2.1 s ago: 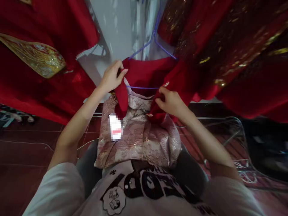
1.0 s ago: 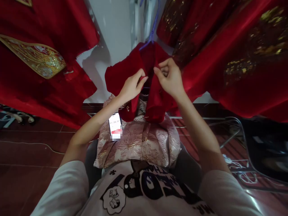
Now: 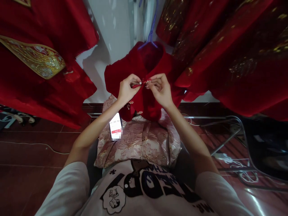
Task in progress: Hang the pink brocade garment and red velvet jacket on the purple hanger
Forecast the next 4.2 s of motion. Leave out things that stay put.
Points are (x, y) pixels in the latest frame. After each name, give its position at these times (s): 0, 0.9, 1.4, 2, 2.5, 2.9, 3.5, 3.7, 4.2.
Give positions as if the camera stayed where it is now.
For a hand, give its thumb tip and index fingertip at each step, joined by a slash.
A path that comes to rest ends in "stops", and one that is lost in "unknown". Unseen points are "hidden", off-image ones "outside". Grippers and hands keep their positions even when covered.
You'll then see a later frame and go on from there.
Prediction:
left hand: (141, 84)/(140, 83) (146, 86)/(145, 86) (146, 87)/(148, 88) (125, 91)/(131, 90) (129, 99)/(132, 95) (130, 101)/(132, 95) (131, 98)/(132, 95) (129, 97)/(131, 95) (130, 108)/(132, 105)
right hand: (147, 84)/(148, 76) (146, 85)/(150, 77) (145, 87)/(149, 74) (164, 97)/(164, 86) (150, 101)/(151, 97) (133, 102)/(134, 94) (133, 97)/(135, 91) (133, 96)/(134, 91) (140, 95)/(140, 96)

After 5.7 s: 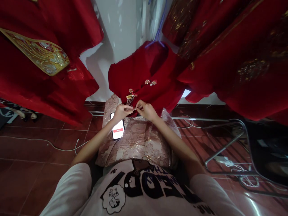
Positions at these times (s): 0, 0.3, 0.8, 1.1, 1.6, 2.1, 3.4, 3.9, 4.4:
red velvet jacket: (146, 81) (146, 81) (146, 81) (146, 81) (146, 81) (145, 81) (150, 81) (150, 79) (151, 69)
left hand: (134, 111)/(132, 110) (132, 111)/(132, 110) (132, 111)/(134, 108) (135, 111)/(134, 109) (137, 106)/(136, 101) (133, 92)/(134, 92) (153, 83)/(154, 80) (143, 86)/(140, 85) unknown
right hand: (136, 109)/(137, 108) (136, 109)/(136, 108) (148, 100)/(149, 100) (148, 101)/(149, 100) (148, 100)/(149, 100) (146, 102)/(148, 101) (150, 95)/(152, 95) (149, 69)/(154, 61) (167, 74)/(181, 68)

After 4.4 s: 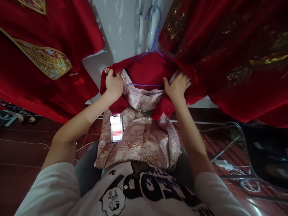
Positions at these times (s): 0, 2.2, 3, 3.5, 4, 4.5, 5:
red velvet jacket: (148, 75) (126, 99) stops
right hand: (164, 79)/(177, 74) (168, 111)/(170, 105) (196, 90)/(195, 83) (197, 78)/(198, 71) (177, 74)/(179, 73) (180, 72)/(180, 76) (181, 70)/(180, 75)

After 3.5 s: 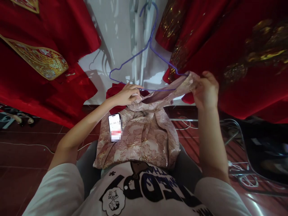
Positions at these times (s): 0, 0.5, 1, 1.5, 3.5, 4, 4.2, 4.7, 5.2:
red velvet jacket: (122, 97) (122, 97) (122, 97) (122, 97) (114, 99) (114, 83) (124, 81) (122, 78) (127, 79)
left hand: (138, 96)/(138, 99) (141, 98)/(140, 101) (112, 76)/(112, 78) (106, 75)/(105, 79) (113, 87)/(113, 86) (111, 55)/(108, 58) (128, 53)/(124, 58) (131, 63)/(124, 66) (128, 68)/(123, 69)
right hand: (194, 76)/(195, 69) (174, 72)/(176, 71) (178, 70)/(178, 74) (178, 68)/(177, 73) (175, 70)/(175, 76) (175, 74)/(178, 80) (177, 72)/(181, 80) (143, 75)/(142, 78) (142, 78)/(143, 70)

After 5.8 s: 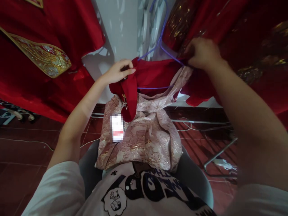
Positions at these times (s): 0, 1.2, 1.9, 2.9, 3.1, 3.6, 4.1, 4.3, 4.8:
red velvet jacket: (144, 77) (150, 81) (148, 81) (148, 83) stops
left hand: (136, 71)/(130, 72) (138, 72)/(132, 74) (141, 77)/(137, 75) (149, 88)/(150, 82) (146, 89)/(145, 83) (144, 93)/(147, 91) (146, 92)/(147, 92) (145, 92)/(148, 93) (146, 88)/(150, 92)
right hand: (189, 60)/(185, 54) (165, 100)/(166, 98) (161, 84)/(166, 70) (156, 77)/(154, 78) (154, 88)/(155, 80) (150, 89)/(152, 86) (149, 91)/(153, 84) (148, 91)/(153, 84) (151, 100)/(155, 82)

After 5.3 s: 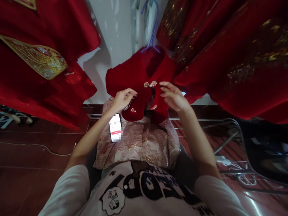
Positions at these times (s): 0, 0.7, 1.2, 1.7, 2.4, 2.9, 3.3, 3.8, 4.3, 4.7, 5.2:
left hand: (134, 94)/(137, 95) (133, 100)/(131, 98) (129, 100)/(130, 97) (130, 99)/(131, 95) (132, 108)/(132, 105) (133, 111)/(133, 111) (135, 115)/(133, 113) (136, 114)/(133, 114) (136, 114)/(133, 114) (134, 115)/(132, 111) (136, 115)/(135, 113)
right hand: (159, 94)/(159, 85) (135, 103)/(141, 98) (137, 100)/(139, 99) (135, 98)/(137, 96) (141, 103)/(140, 101) (140, 114)/(143, 113) (140, 116)/(140, 110) (136, 113)/(136, 110) (137, 113)/(137, 110) (141, 116)/(138, 109) (145, 110)/(144, 106)

